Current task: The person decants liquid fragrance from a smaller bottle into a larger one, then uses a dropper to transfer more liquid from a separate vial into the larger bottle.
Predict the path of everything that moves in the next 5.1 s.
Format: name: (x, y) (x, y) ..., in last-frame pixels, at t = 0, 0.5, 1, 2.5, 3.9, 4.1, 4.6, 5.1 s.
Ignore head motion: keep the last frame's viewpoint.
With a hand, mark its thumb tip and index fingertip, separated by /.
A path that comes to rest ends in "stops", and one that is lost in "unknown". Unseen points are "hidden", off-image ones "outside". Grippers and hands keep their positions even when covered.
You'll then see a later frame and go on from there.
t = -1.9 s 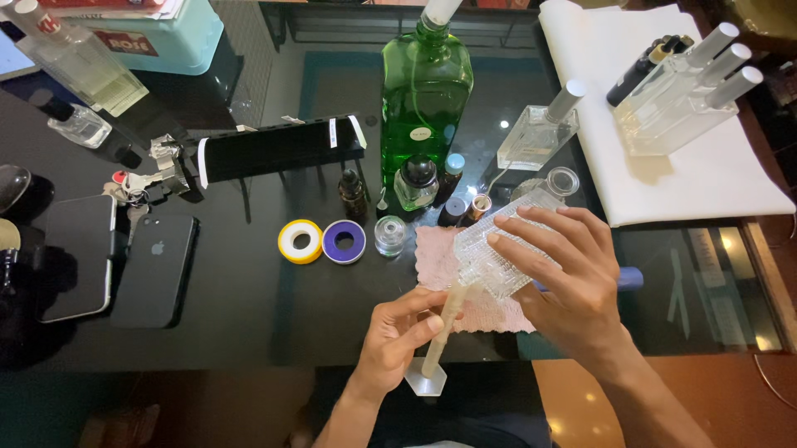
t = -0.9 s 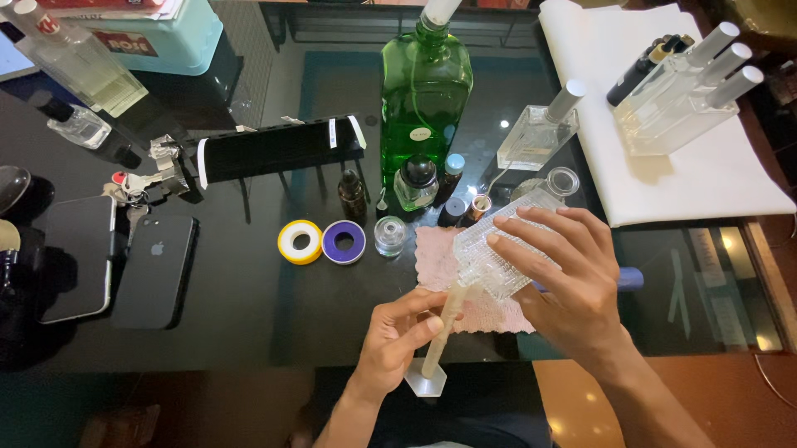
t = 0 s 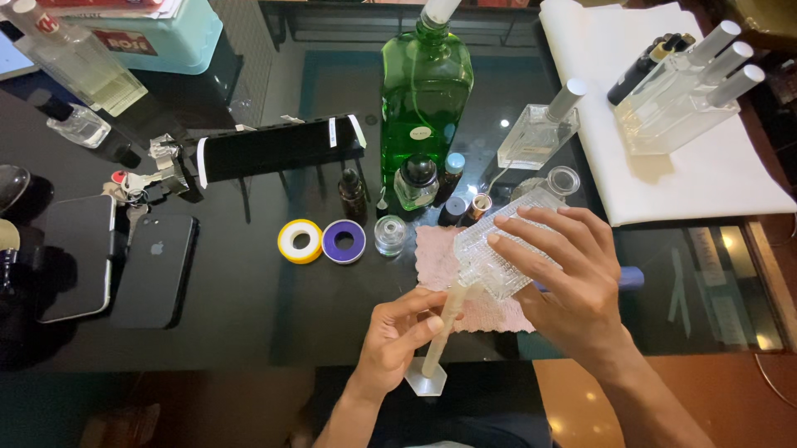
square clear glass perfume bottle: (506, 246) (506, 247) (506, 246) (523, 249) (438, 305) (436, 303) (438, 305) (434, 313)
plastic measuring cylinder with hexagonal base: (441, 331) (441, 331) (441, 331) (402, 270) (392, 262) stops
gold spray pump with dip tube: (479, 205) (479, 205) (479, 205) (479, 205) (486, 208) (528, 233) (659, 275) (478, 298)
left hand: (439, 321)/(453, 296) (440, 320)/(452, 297) (440, 321)/(452, 297) (399, 275)/(404, 251) (446, 326)/(431, 289) (445, 325)/(428, 288) (447, 327)/(432, 285) (448, 329)/(435, 291)
right hand: (539, 256)/(495, 243) (540, 256)/(496, 243) (539, 256)/(496, 244) (494, 268)/(523, 231) (479, 221)/(501, 184) (514, 257)/(542, 219) (648, 282)/(651, 252) (491, 319)/(467, 308)

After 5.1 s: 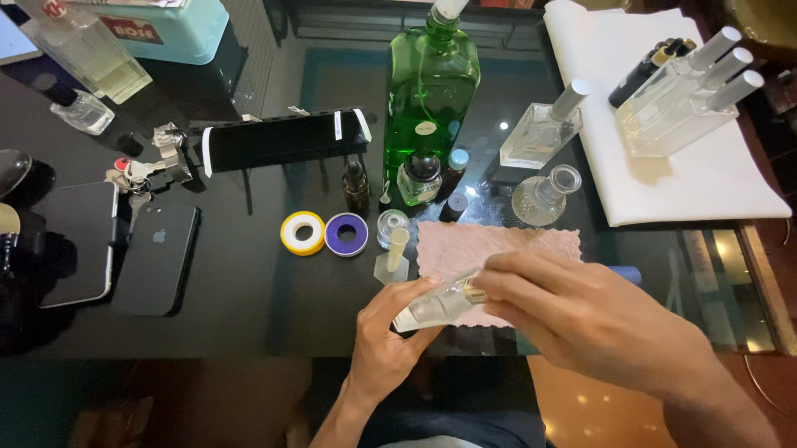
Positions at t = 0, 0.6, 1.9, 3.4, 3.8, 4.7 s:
square clear glass perfume bottle: (436, 305) (436, 309) (430, 315) (507, 164) (492, 168) (496, 166)
gold spray pump with dip tube: (481, 289) (483, 290) (482, 296) (542, 128) (521, 136) (522, 133)
left hand: (450, 321)/(438, 283) (449, 322)/(437, 284) (454, 334)/(439, 295) (406, 310)/(389, 343) (379, 302)/(389, 311) (373, 292)/(364, 281)
right hand: (493, 309)/(470, 298) (457, 282)/(484, 272) (457, 340)/(459, 286) (488, 152)/(546, 111) (467, 155)/(527, 126) (392, 260)/(396, 241)

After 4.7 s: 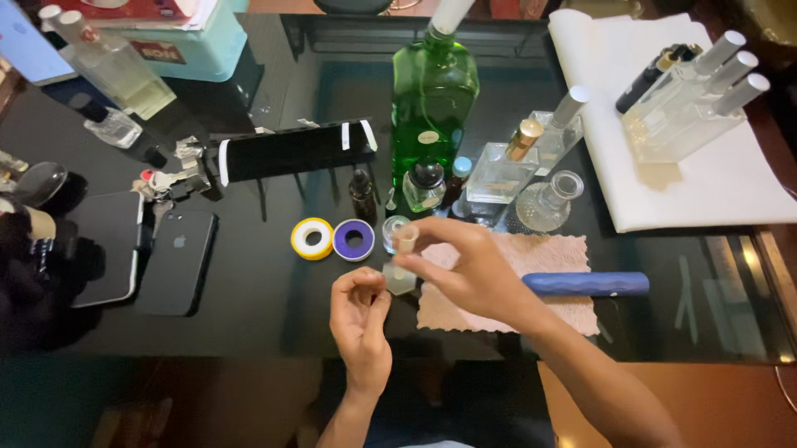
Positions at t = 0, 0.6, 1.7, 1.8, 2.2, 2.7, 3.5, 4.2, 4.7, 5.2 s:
plastic measuring cylinder with hexagonal base: (402, 256) (520, 233) (488, 260) (485, 262) (494, 261) (501, 268) (504, 264) stops
small round clear glass bottle: (395, 230) (400, 234) (420, 281) (419, 283) (423, 286) stops
left hand: (379, 293)/(371, 282) (413, 245)/(390, 218) (439, 293)/(419, 260) (436, 293)/(418, 259) (441, 300)/(426, 263) (446, 299)/(432, 262) stops
right hand: (396, 261)/(400, 242) (519, 235)/(542, 211) (461, 273)/(461, 261) (461, 273)/(461, 261) (464, 275)/(464, 260) (473, 278)/(472, 266) (474, 275)/(469, 264) stops

